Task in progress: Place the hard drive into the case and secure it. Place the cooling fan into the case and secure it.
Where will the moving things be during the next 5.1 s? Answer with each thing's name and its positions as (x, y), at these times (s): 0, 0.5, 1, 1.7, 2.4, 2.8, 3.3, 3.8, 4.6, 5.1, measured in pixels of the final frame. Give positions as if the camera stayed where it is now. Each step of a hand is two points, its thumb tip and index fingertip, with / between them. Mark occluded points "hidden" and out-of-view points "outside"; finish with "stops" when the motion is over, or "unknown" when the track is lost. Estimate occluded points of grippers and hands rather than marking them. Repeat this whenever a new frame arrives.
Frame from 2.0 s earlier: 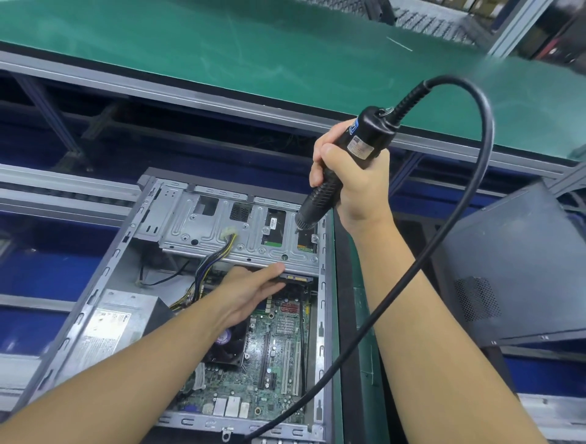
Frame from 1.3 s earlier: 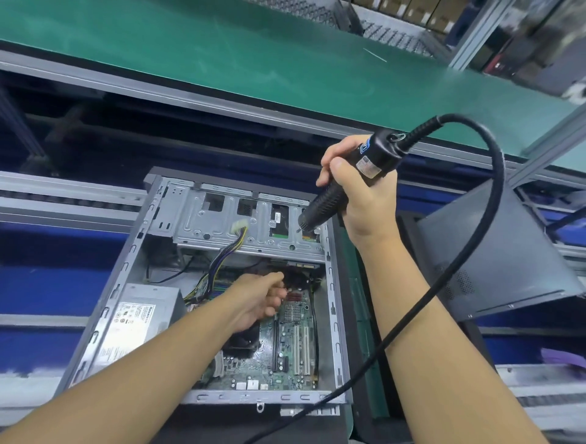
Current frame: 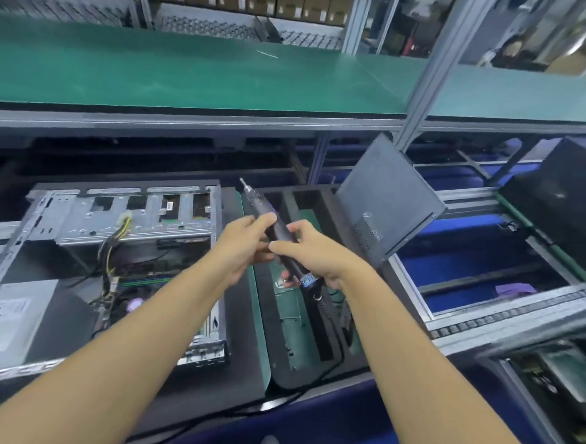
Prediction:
black corded electric screwdriver: (279, 238) (272, 298) (258, 303) stops
black square cooling fan: (345, 320) (345, 320) (345, 320) (345, 320) (348, 310) (351, 288) (308, 268) (247, 246) (105, 298) (121, 326)
left hand: (275, 216)/(275, 227) (273, 278)/(265, 278) (273, 300)/(263, 306) (277, 281)/(290, 285) (302, 297)/(310, 303) (296, 292)/(304, 296) (297, 265)/(293, 264) (238, 241)/(238, 232) (110, 271)/(116, 266) (122, 331)/(117, 317)
right hand: (268, 248)/(281, 233) (267, 301)/(268, 298) (256, 310)/(263, 302) (298, 293)/(297, 293) (342, 317)/(352, 321) (351, 291)/(355, 289) (331, 269)/(327, 258) (275, 247)/(267, 239) (153, 284)/(147, 277) (260, 269)/(247, 262)

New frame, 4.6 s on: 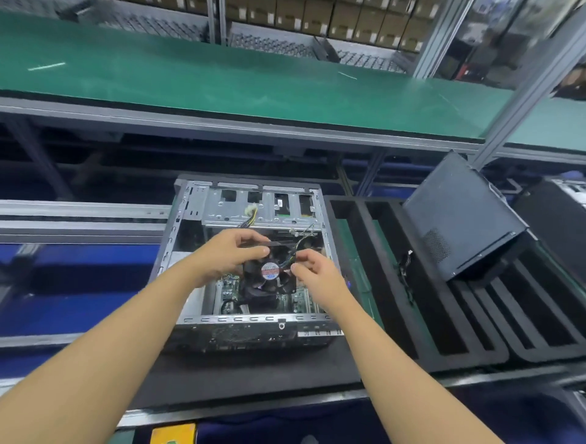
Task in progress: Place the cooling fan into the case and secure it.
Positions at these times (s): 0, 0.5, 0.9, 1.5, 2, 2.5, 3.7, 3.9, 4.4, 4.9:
black corded electric screwdriver: (350, 299) (350, 299) (350, 304) (350, 302) (391, 307) (430, 318) (425, 316) (421, 306) (407, 312) (410, 318)
black square cooling fan: (269, 270) (270, 294) (280, 293) (270, 299) (273, 296) stops
small metal screw: hidden hidden hidden hidden hidden hidden hidden (389, 241) (377, 242) (371, 248)
left hand: (269, 249)/(272, 246) (264, 300)/(261, 288) (273, 294)/(277, 288) (276, 297)/(284, 300) (319, 239)/(316, 256) (387, 294)/(390, 298) (390, 262)/(391, 257) (384, 242)/(386, 236) (375, 244)/(378, 236) (368, 249)/(371, 240)
right hand: (292, 265)/(289, 259) (371, 265)/(361, 257) (356, 305)/(364, 302) (345, 314)/(358, 305) (389, 302)/(383, 306) (430, 315)/(427, 308) (425, 316)/(421, 300) (423, 310)/(413, 287) (408, 314)/(397, 288) (406, 319)/(398, 296)

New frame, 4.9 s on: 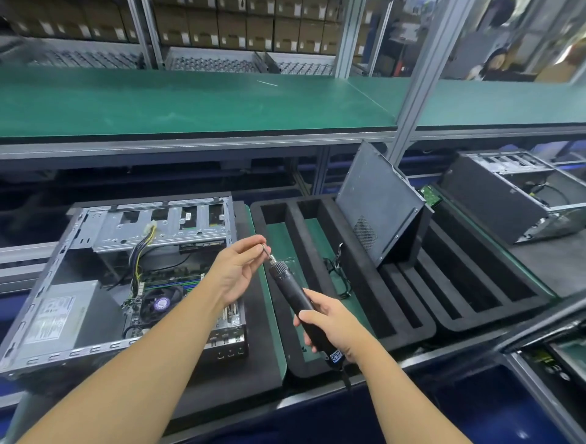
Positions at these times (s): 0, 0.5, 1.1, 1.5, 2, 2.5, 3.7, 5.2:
black corded electric screwdriver: (305, 311) (298, 318) (237, 313) (201, 340) (207, 377) (202, 407) (190, 404) (194, 370)
black square cooling fan: (183, 314) (183, 314) (183, 314) (183, 314) (171, 311) (153, 311) (140, 306) (124, 304)
small metal screw: (265, 247) (249, 260) (199, 249) (180, 250) (183, 279) (178, 300) (162, 296) (163, 269)
left hand: (261, 249)/(264, 239) (248, 262)/(249, 255) (196, 247)/(194, 241) (181, 249)/(186, 249) (182, 319)/(191, 292) (136, 318)/(165, 308) (118, 321)/(139, 291) (90, 303)/(116, 312)
right hand: (297, 313)/(288, 292) (292, 323)/(283, 295) (235, 323)/(228, 294) (186, 353)/(195, 308) (188, 397)/(204, 340) (190, 426)/(195, 369) (175, 427)/(184, 368) (181, 389)/(188, 336)

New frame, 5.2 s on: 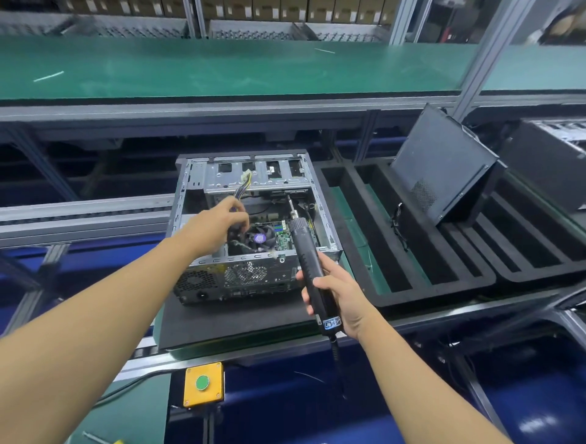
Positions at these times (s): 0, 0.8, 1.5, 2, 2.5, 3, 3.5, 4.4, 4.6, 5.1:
black corded electric screwdriver: (314, 275) (314, 261) (316, 259) (316, 255) (314, 252) (316, 250) (310, 255) (304, 270) (304, 274) (307, 279)
black square cooling fan: (235, 234) (237, 231) (251, 230) (248, 236) (254, 243) (256, 246) (238, 251) (248, 266) (248, 267) hidden
small metal screw: (288, 196) (287, 190) (289, 191) (289, 185) (286, 184) (288, 182) (283, 185) (280, 195) (280, 197) (283, 200)
left hand: (219, 228)/(241, 233) (236, 230)/(239, 220) (240, 224)/(254, 217) (250, 233)/(259, 232) (270, 241)/(273, 240) (260, 230)/(258, 247) (245, 245)/(251, 244) (259, 269)/(262, 251) (266, 263)/(263, 249) (265, 262)/(262, 250)
right hand: (310, 284)/(303, 252) (308, 268)/(302, 241) (312, 267)/(305, 239) (313, 261)/(306, 236) (311, 259)/(307, 231) (312, 256)/(308, 231) (305, 262)/(300, 233) (299, 278)/(291, 247) (299, 282)/(292, 250) (302, 287)/(295, 257)

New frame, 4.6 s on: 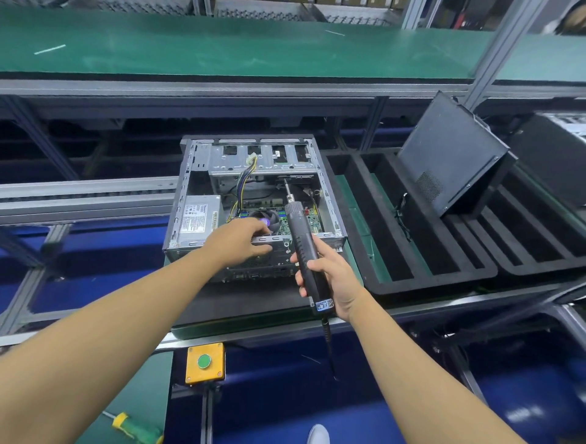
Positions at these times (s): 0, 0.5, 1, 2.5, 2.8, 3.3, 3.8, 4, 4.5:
black corded electric screwdriver: (309, 258) (312, 263) (305, 280) (292, 324) (288, 327) (281, 324) (295, 326) (310, 307) (363, 244)
small metal screw: (286, 181) (288, 185) (283, 201) (272, 246) (270, 247) (270, 247) (270, 245) hidden hidden
left hand: (270, 247)/(268, 233) (269, 245)/(267, 234) (268, 244)/(268, 233) (266, 245)/(269, 230) (265, 246)/(268, 231) (261, 247)/(267, 231) (268, 245)/(268, 230) (269, 244)/(268, 232) (296, 214)/(285, 220)
right hand: (304, 266)/(297, 234) (307, 271)/(300, 241) (300, 290)/(292, 258) (283, 334)/(287, 293) (278, 328)/(280, 293) (267, 325)/(271, 287) (288, 332)/(285, 290) (303, 316)/(300, 274) (357, 249)/(353, 219)

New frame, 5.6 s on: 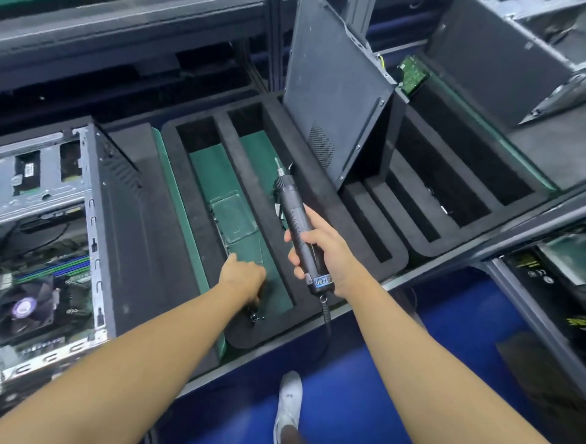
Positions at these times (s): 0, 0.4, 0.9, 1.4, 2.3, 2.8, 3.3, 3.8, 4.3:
black corded electric screwdriver: (303, 233) (294, 229) (283, 232) (126, 311) outside outside outside outside outside
small metal screw: hidden hidden hidden (41, 198) outside outside outside outside outside
left hand: (256, 299)/(251, 281) (252, 288)/(254, 283) (264, 233)/(257, 235) (38, 213)/(46, 198) outside outside outside outside outside
right hand: (296, 240)/(288, 206) (286, 234)/(280, 200) (273, 236)/(268, 196) (106, 334)/(99, 256) outside outside outside outside outside

